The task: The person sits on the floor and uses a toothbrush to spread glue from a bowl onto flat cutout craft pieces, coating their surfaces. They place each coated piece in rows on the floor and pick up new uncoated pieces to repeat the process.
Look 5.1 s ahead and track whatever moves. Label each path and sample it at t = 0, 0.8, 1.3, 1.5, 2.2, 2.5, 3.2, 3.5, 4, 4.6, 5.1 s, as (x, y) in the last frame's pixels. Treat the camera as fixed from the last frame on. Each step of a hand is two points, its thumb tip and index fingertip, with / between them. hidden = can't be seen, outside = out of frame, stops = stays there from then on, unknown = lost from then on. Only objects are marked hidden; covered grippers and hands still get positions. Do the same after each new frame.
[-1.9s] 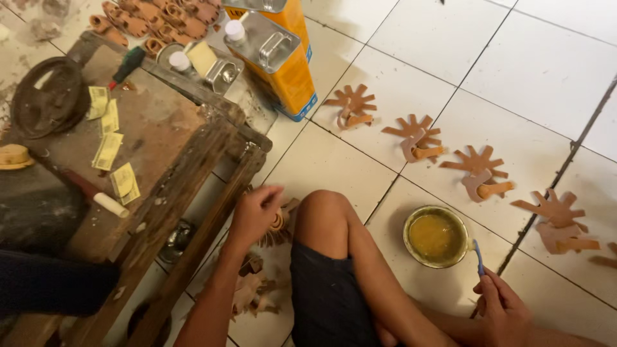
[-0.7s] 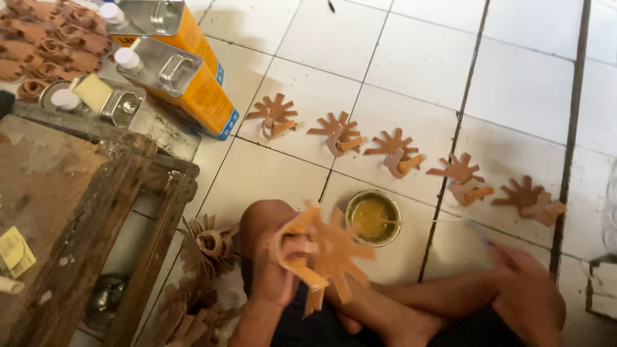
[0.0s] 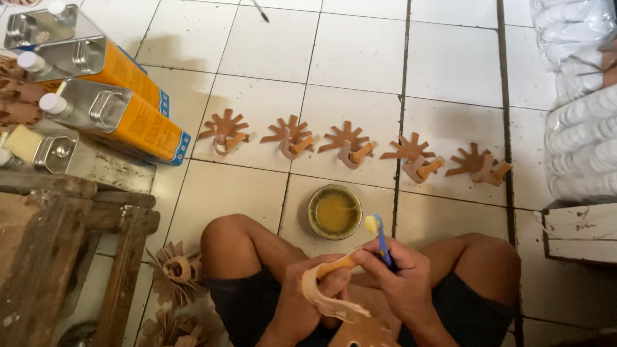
blue toothbrush: (382, 241) (367, 237) (387, 219) (440, 215) (375, 237) (386, 241) (348, 232) (324, 204) (417, 200) (366, 234) (377, 241)
tan fan-shaped cutout with strap: (345, 310) (323, 296) (323, 300) (316, 275) (328, 295) (331, 287) (316, 284) (299, 260) (298, 255) (325, 281) (319, 274)
left hand: (342, 272)/(352, 264) (320, 251)/(331, 243) (319, 261)/(325, 249) (311, 264)/(307, 256) (326, 286)/(339, 266) (324, 280)/(339, 260) (312, 278)/(324, 259) (299, 267)/(306, 250) (298, 256)/(307, 233) (324, 278)/(337, 262) (320, 273)/(331, 256)
right hand: (360, 256)/(362, 253) (380, 260)/(375, 241) (408, 243)/(404, 227) (450, 239)/(445, 223) (396, 258)/(390, 237) (401, 255)/(394, 239) (371, 246)/(363, 229) (332, 211)/(331, 203) (427, 218)/(429, 211) (397, 247)/(391, 232) (398, 258)/(391, 242)

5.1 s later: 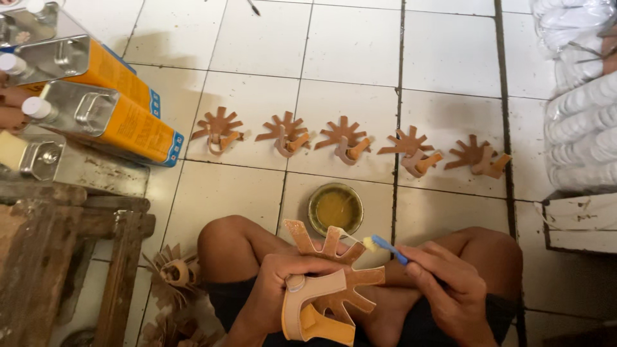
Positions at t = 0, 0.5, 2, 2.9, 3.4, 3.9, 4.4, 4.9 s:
blue toothbrush: (389, 249) (399, 251) (393, 262) (387, 250) (430, 258) (393, 263) (418, 228) (385, 263)
tan fan-shaped cutout with strap: (330, 287) (330, 288) (351, 307) (330, 301) (320, 285) (326, 286) (310, 273) (306, 272)
left hand: (330, 286)/(341, 267) (332, 289)/(342, 271) (354, 317)/(358, 297) (339, 305)/(353, 274) (326, 281)/(335, 254) (333, 277)/(341, 247) (311, 265)/(323, 240) (304, 259)/(309, 231)
right hand: (412, 267)/(405, 249) (415, 266)/(409, 248) (398, 283)/(393, 258) (413, 273)/(407, 256) (447, 274)/(438, 257) (412, 285)/(405, 266) (428, 252)/(422, 235) (398, 278)/(392, 258)

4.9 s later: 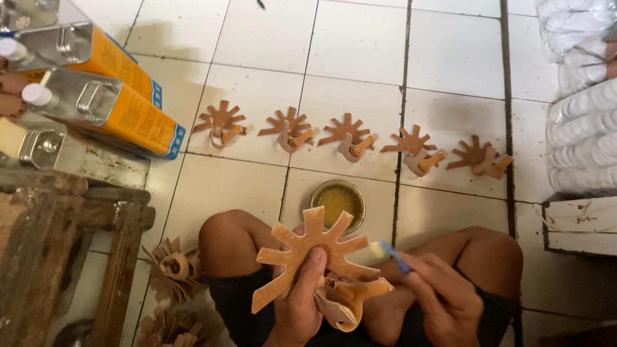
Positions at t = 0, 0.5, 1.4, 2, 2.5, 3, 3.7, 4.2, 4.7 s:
blue toothbrush: (395, 257) (345, 205) (380, 231) (422, 240) (390, 252) (433, 219) (386, 234) (533, 195) (526, 172)
tan fan-shaped cutout with strap: (318, 264) (297, 243) (314, 251) (309, 245) (313, 244) (310, 242) (300, 246) (387, 160) (508, 77)
left hand: (317, 251)/(320, 224) (297, 248)/(306, 236) (324, 251)/(334, 247) (312, 240)/(329, 234) (310, 237)/(339, 244) (315, 238)/(336, 241) (337, 250)/(332, 245) (394, 157)/(405, 156) (529, 69)/(530, 74)
right hand: (408, 272)/(402, 252) (357, 216)/(354, 205) (395, 251)/(393, 232) (437, 261)/(436, 246) (407, 276)/(402, 255) (443, 243)/(439, 229) (404, 256)/(404, 240) (532, 210)/(517, 211) (530, 182)/(520, 176)

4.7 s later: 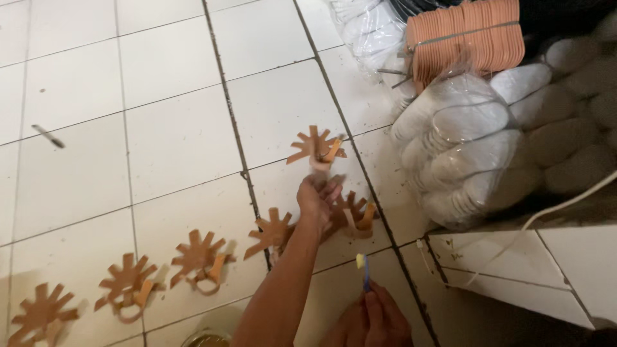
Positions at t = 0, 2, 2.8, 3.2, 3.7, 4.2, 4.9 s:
blue toothbrush: (365, 276) (257, 284) outside outside outside outside outside
tan fan-shaped cutout with strap: (318, 151) (295, 180) stops
left hand: (308, 165)/(320, 161) outside outside outside outside outside outside
right hand: (370, 293)/(362, 281) (232, 289)/(246, 289) outside outside outside outside outside

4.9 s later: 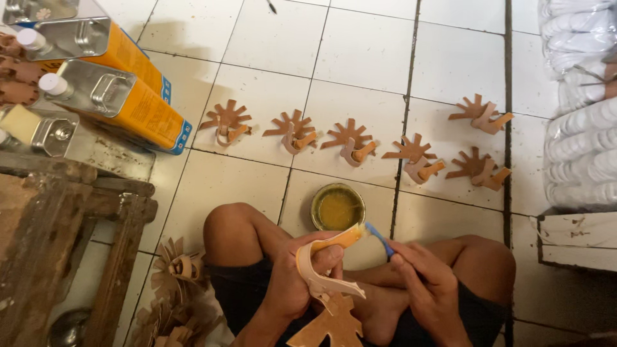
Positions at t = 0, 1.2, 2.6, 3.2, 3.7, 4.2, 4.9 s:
blue toothbrush: (380, 239) (379, 251) (424, 234) (406, 224) (413, 243) (382, 253) (363, 208)
tan fan-shaped cutout with strap: (330, 293) (341, 289) (337, 275) (338, 280) (340, 270) (324, 277) (310, 268)
left hand: (337, 248)/(350, 238) (336, 275)/(349, 258) (335, 271)/(350, 258) (336, 267)/(349, 266) (305, 252)/(325, 234) (331, 283)/(338, 252) (323, 272)/(327, 246)
right hand: (399, 263)/(393, 245) (404, 259)/(396, 241) (436, 248)/(430, 237) (423, 249)/(416, 238) (388, 255)/(387, 250) (401, 263)/(392, 246) (377, 222)/(373, 212)

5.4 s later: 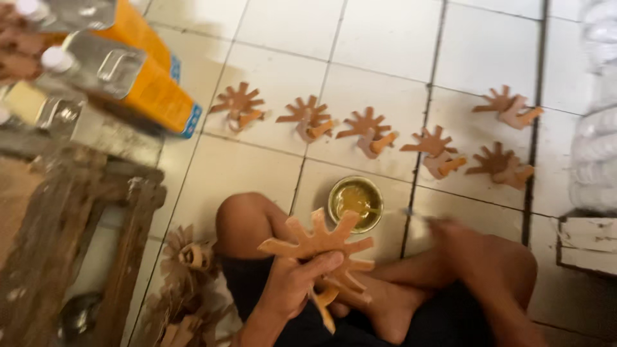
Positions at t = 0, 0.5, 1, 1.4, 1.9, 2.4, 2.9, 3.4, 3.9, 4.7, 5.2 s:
blue toothbrush: (416, 215) (410, 261) (446, 271) (425, 276) (474, 230) (429, 258) (512, 239) (417, 270) (426, 269) (436, 275) (404, 213)
tan fan-shaped cutout with strap: (322, 256) (338, 278) (347, 287) (352, 290) (347, 284) (354, 282) (345, 277) (359, 272) (359, 272) (353, 250) (326, 237)
left hand: (334, 255)/(339, 239) (350, 283)/(358, 263) (362, 294)/(369, 270) (366, 295)/(377, 265) (359, 287)/(366, 256) (368, 275)/(369, 240) (352, 269)/(355, 242) (360, 258)/(361, 232) (362, 258)/(361, 232) (361, 248)/(375, 252) (337, 245)/(355, 238)
right hand: (435, 237)/(425, 220) (403, 277)/(400, 267) (464, 295)/(457, 273) (442, 291)/(434, 270) (476, 255)/(475, 239) (447, 282)/(443, 260) (515, 264)/(511, 246) (436, 295)/(431, 274) (449, 285)/(445, 268) (446, 286)/(444, 267) (415, 235)/(413, 221)

